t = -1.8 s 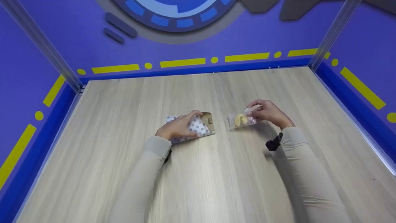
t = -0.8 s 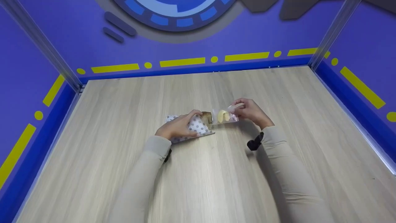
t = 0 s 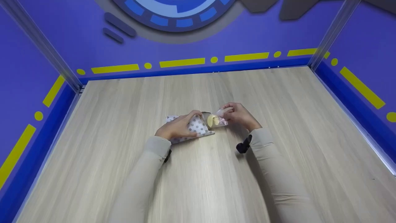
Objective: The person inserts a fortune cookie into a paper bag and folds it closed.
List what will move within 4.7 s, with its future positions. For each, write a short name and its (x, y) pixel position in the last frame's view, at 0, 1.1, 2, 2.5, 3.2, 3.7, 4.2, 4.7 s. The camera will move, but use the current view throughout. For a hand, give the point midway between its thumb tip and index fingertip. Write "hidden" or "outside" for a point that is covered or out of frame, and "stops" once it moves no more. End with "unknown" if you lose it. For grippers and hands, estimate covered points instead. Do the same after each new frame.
fortune cookie in clear wrapper: (215, 120) (209, 121) stops
right hand: (224, 115) (213, 119) (210, 120) (212, 118) (213, 120) (212, 121) (214, 122) (210, 125)

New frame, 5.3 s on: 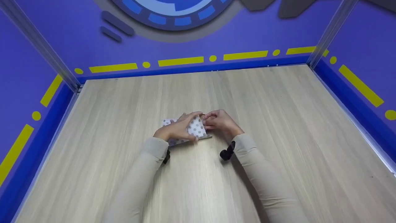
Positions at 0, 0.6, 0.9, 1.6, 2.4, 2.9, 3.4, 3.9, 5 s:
right hand: (206, 124) (206, 124) (208, 123) (208, 117) (206, 115) (206, 118) (211, 123) (210, 138) (211, 130)

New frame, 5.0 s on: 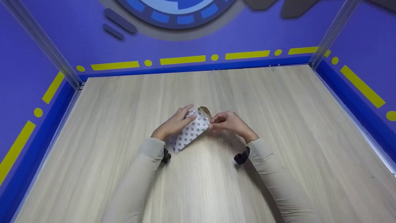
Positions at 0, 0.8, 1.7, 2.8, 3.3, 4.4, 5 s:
white polka-dot paper bag: (189, 130) (203, 118) (209, 110) (210, 113) (210, 114) (210, 119) (211, 127)
left hand: (197, 112) (194, 106) (196, 110) (205, 105) (204, 106) (199, 104) (199, 110)
right hand: (213, 128) (220, 104) (228, 100) (218, 104) (220, 105) (222, 103) (223, 108)

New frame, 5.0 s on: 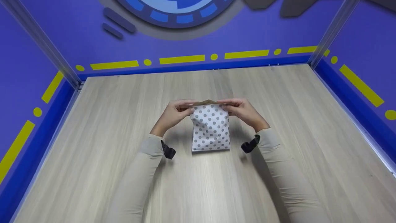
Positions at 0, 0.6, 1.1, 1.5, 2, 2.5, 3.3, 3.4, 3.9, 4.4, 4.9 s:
white polka-dot paper bag: (210, 126) (210, 128) (209, 129) (209, 128) (210, 128) (209, 131) (207, 134) (207, 134) (208, 135) (210, 135) (208, 133)
left hand: (199, 109) (197, 115) (198, 114) (199, 114) (199, 113) (207, 113) (206, 115) (205, 116) (203, 118) (200, 119) (195, 116)
right hand: (222, 107) (223, 112) (222, 111) (221, 109) (212, 110) (209, 114) (209, 116) (210, 116) (214, 117) (219, 117) (223, 115)

